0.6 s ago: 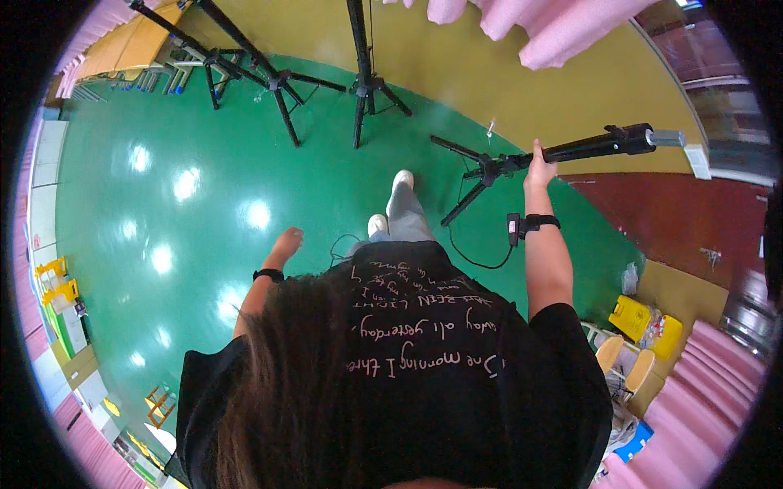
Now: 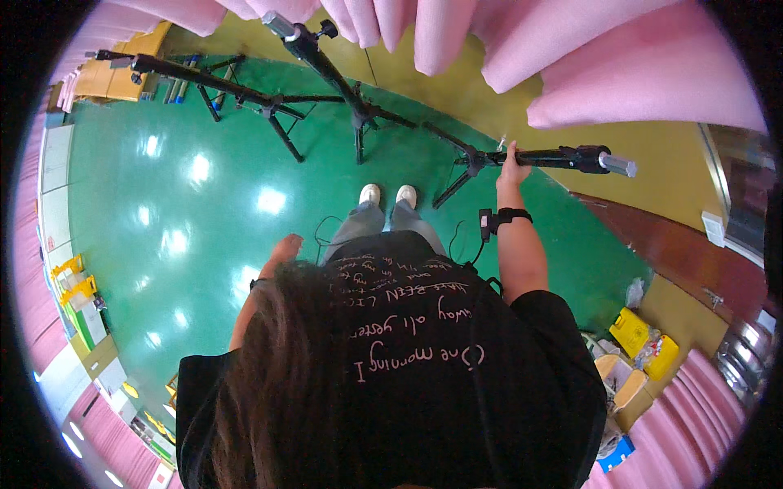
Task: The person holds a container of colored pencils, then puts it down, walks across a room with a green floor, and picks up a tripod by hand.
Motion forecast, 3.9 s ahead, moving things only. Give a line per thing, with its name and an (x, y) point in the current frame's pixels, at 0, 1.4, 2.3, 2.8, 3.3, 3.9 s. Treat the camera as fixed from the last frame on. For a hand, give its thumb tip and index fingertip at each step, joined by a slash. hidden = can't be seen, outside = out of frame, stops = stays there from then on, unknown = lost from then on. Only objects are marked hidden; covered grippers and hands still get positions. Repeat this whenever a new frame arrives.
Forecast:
black tripod stand: (524, 158) (508, 165) (489, 149) (489, 149) hidden hidden
left hand: (297, 241)/(300, 238) (284, 217)/(283, 223) (359, 180)/(354, 177) (399, 255)/(396, 249) (433, 344)/(435, 339) (412, 424)/(415, 421)
right hand: (512, 140)/(517, 144) (493, 150)/(496, 156) (438, 368)/(437, 363) (369, 402)/(369, 400) (316, 411)/(316, 408) (293, 429)/(292, 425)

